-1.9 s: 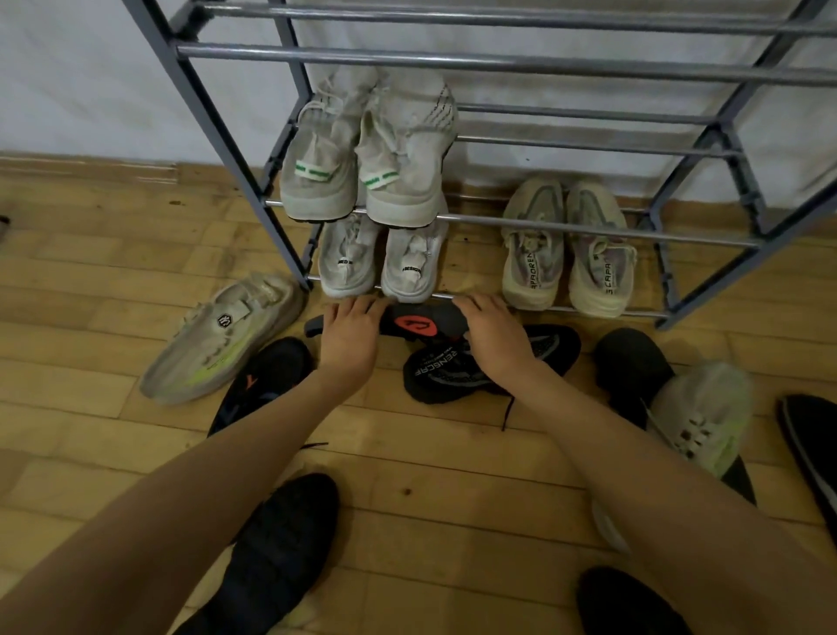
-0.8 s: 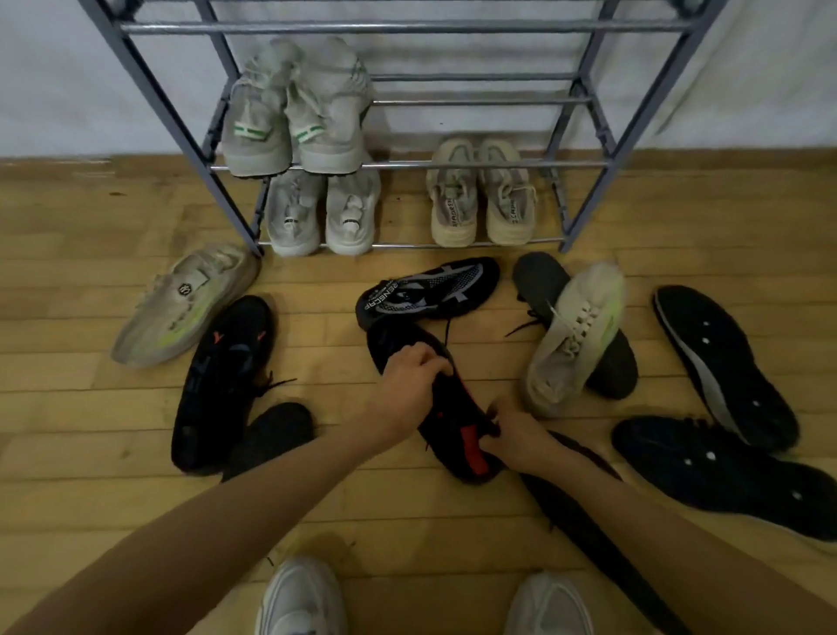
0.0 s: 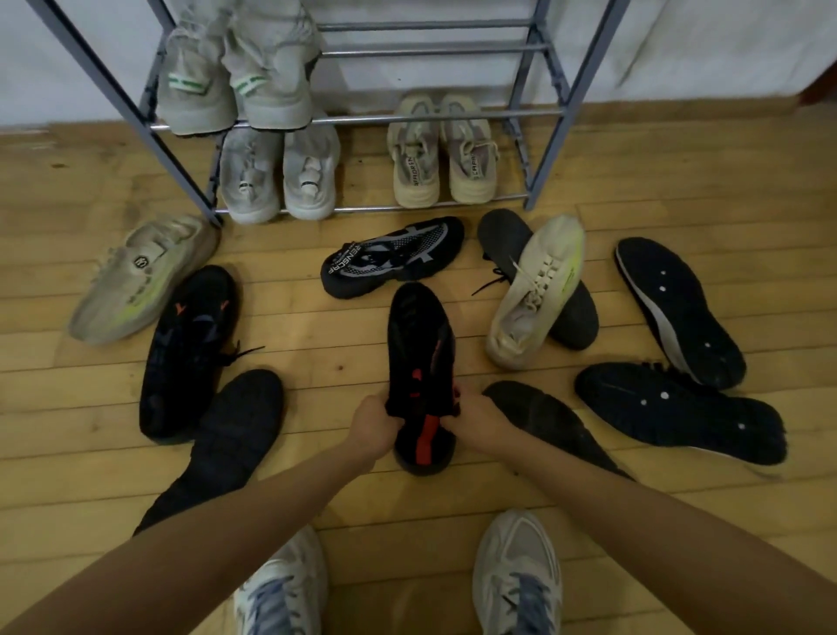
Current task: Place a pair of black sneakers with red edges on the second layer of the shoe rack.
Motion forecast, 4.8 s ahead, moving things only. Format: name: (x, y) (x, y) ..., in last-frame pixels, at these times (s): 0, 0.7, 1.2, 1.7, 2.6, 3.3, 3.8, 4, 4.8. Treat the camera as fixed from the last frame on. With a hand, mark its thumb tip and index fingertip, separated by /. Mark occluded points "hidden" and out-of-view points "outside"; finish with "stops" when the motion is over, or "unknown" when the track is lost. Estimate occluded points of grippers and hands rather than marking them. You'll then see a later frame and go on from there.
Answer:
black sneaker with red accents: (421, 376) (362, 341) (354, 340) (360, 341) (397, 358) stops
black sneaker with red accents: (549, 426) (549, 426) (549, 426) (549, 426) (559, 462) (472, 334) (471, 333) (442, 308) (323, 339)
black sneaker with white stripes: (222, 445) (214, 462) (268, 378) stops
left hand: (398, 419)/(401, 385) (283, 433)/(232, 378) (272, 331)/(279, 310) (274, 378)/(272, 352) (382, 414)/(366, 365) (461, 397)/(471, 358) (420, 348)/(420, 339) (432, 349)/(413, 318) (308, 404)/(281, 352)
right hand: (445, 415)/(442, 398) (395, 374)/(394, 347) (333, 362)/(335, 338) (381, 368)/(376, 341) (522, 469)/(532, 383) (485, 327)/(490, 313) (487, 338)/(508, 297) (462, 318)/(473, 287) (403, 416)/(406, 398)

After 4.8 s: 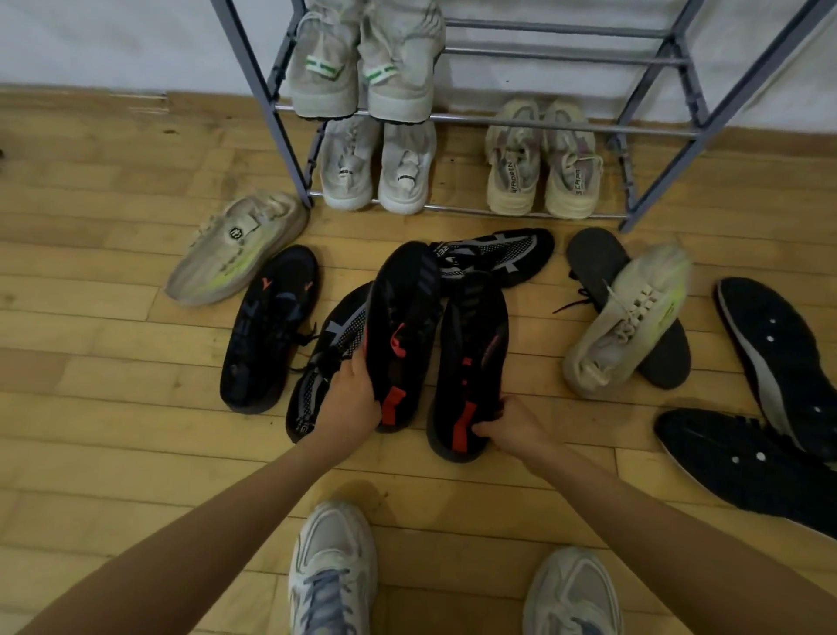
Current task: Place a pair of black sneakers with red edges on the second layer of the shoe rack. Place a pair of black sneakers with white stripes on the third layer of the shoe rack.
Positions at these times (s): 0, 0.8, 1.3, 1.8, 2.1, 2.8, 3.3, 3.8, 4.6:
black sneaker with red accents: (471, 367) (488, 358) (548, 267) (615, 145) (621, 89) (633, 70) (634, 72) (639, 62) (639, 62)
black sneaker with red accents: (402, 335) (406, 335) (457, 253) (519, 137) (526, 91) (539, 80) (544, 77) (556, 61) (556, 61)
black sneaker with white stripes: (327, 360) (327, 360) (327, 360) (327, 360) (327, 360) (327, 360) (327, 360) (327, 360) (352, 357)
left hand: (381, 398)/(360, 342) (380, 396)/(374, 344) (427, 321)/(427, 261) (495, 189)/(504, 133) (513, 126)/(519, 84) (544, 91)/(539, 80) (546, 103)/(545, 82) (419, 289)/(417, 274) (368, 376)/(338, 335)
right hand: (472, 427)/(475, 409) (500, 421)/(509, 399) (554, 344)/(562, 320) (624, 199)/(623, 183) (652, 116)/(652, 98) (634, 97)/(655, 83) (617, 140)/(659, 97) (503, 266)/(516, 233) (462, 289)/(448, 263)

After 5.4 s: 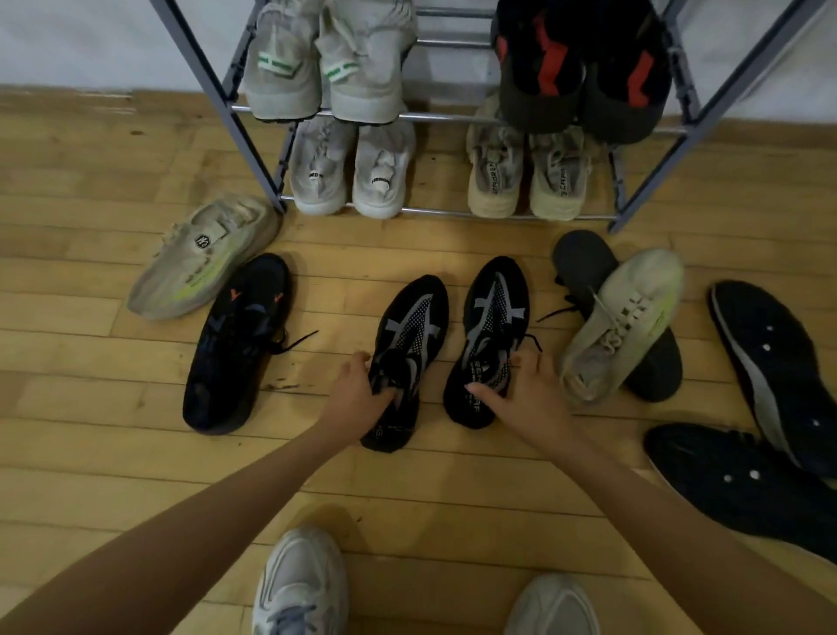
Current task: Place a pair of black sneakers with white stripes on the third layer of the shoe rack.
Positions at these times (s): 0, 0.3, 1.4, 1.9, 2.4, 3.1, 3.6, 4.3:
black sneaker with white stripes: (405, 361) (403, 362) (413, 363) (410, 192) outside outside outside outside
black sneaker with white stripes: (488, 340) (488, 341) (483, 367) (534, 206) outside outside outside outside
left hand: (396, 382)/(367, 353) (395, 398)/(374, 384) (406, 425)/(394, 394) (380, 285)/(367, 236) outside outside outside outside
right hand: (471, 382)/(510, 351) (443, 395)/(504, 346) (490, 413)/(498, 377) (567, 284)/(589, 200) outside outside outside outside

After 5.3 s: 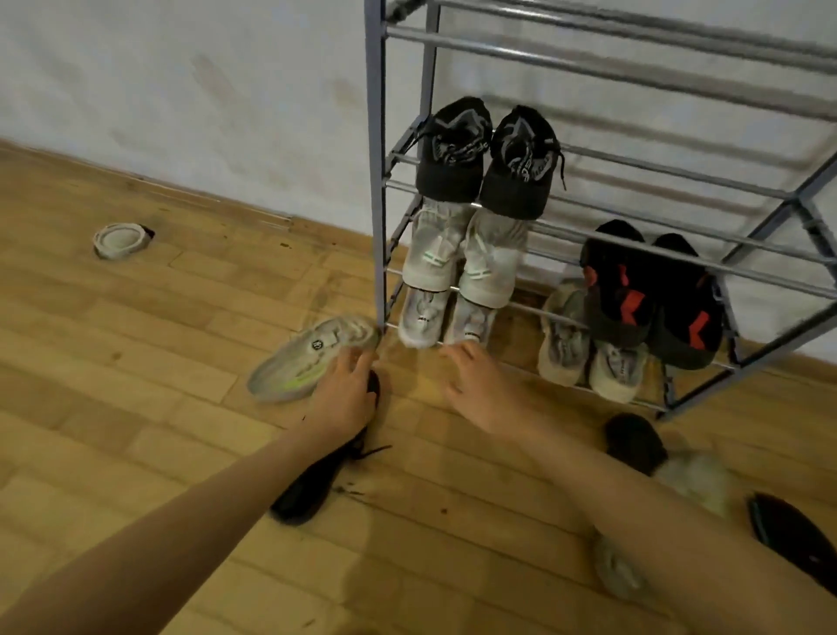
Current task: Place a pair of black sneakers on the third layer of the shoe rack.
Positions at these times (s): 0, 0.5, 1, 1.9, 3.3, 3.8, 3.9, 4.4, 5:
black sneaker with small orange marks: (327, 461) (332, 433) (514, 442) (566, 497) stops
black sneaker with small orange marks: (641, 452) (641, 452) (641, 452) (641, 452) (641, 452) (641, 452) (641, 452) (641, 452) (640, 486)
beige sneaker with lime stripe: (664, 517) (664, 517) (664, 517) (660, 523) (505, 439) (473, 453) stops
black sneaker with green stripes: outside outside outside outside (645, 586) (622, 583) (622, 582) (650, 597) (661, 601)
left hand: (371, 389)/(372, 351) (339, 478)/(306, 427) (507, 493)/(481, 430) (662, 588)/(671, 549) (498, 506)/(506, 476) (527, 556)/(531, 509) (549, 571)/(548, 521) (561, 556)/(563, 514) (616, 561)/(613, 537)
right hand: (446, 376)/(438, 349) (379, 444)/(389, 411) (522, 441)/(548, 421) (725, 622)/(741, 595) (570, 512)/(594, 499) (587, 602)/(626, 554) (594, 609)/(638, 568) (649, 619)/(647, 622) (681, 560)/(714, 559)

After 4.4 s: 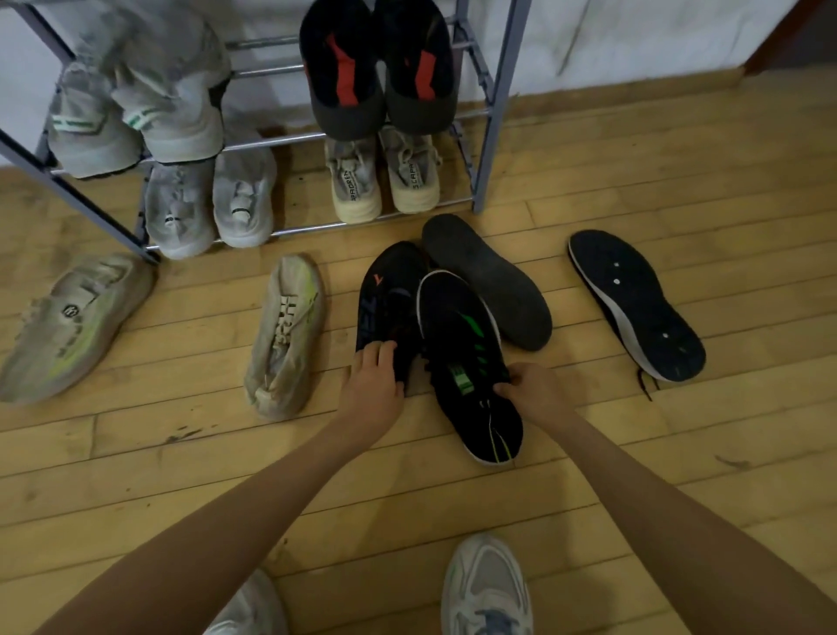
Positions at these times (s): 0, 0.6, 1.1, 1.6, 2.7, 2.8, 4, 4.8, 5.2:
black sneaker with small orange marks: (390, 314) (390, 314) (390, 314) (390, 314) (387, 326) (388, 327) (381, 250) outside outside
black sneaker with small orange marks: (488, 281) (487, 280) (474, 274) (474, 317) (460, 301) (465, 302) (481, 241) outside outside
black sneaker with green stripes: (469, 367) (479, 365) (481, 391) stops
left hand: (399, 377)/(392, 340) (454, 354)/(454, 336) (429, 285)/(426, 254) (439, 295)/(410, 262) (370, 339)/(336, 327) (371, 361)/(333, 348) (360, 330)/(361, 311) outside outside
right hand: (493, 384)/(497, 387) (513, 323)/(544, 308) (536, 279)/(523, 276) (530, 352)/(536, 321) (470, 334)/(474, 302) (477, 336)/(480, 304) (490, 325)/(493, 316) outside outside

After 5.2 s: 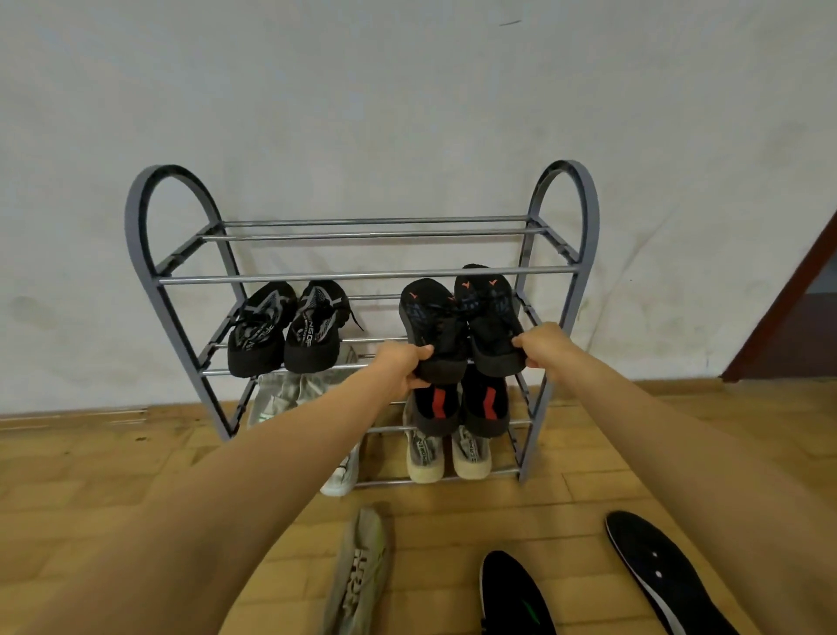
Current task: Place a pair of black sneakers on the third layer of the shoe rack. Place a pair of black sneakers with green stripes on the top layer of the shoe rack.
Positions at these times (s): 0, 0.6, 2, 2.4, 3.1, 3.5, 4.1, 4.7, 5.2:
black sneaker with green stripes: (515, 597) (515, 597) (515, 597) (515, 597) (515, 597) (515, 597) outside outside (496, 632)
black sneaker with green stripes: (667, 579) (667, 579) (667, 579) (681, 601) (547, 575) (443, 593) outside outside (430, 630)
left hand: (435, 351)/(427, 353) (433, 341)/(427, 343) (552, 616)/(550, 597) outside/(544, 616) (529, 589)/(520, 587) (432, 622)/(426, 593) outside outside outside
right hand: (513, 341)/(521, 348) (524, 338)/(524, 344) (643, 618)/(648, 576) outside/(691, 590) (564, 592)/(559, 576) (488, 596)/(483, 581) outside outside outside

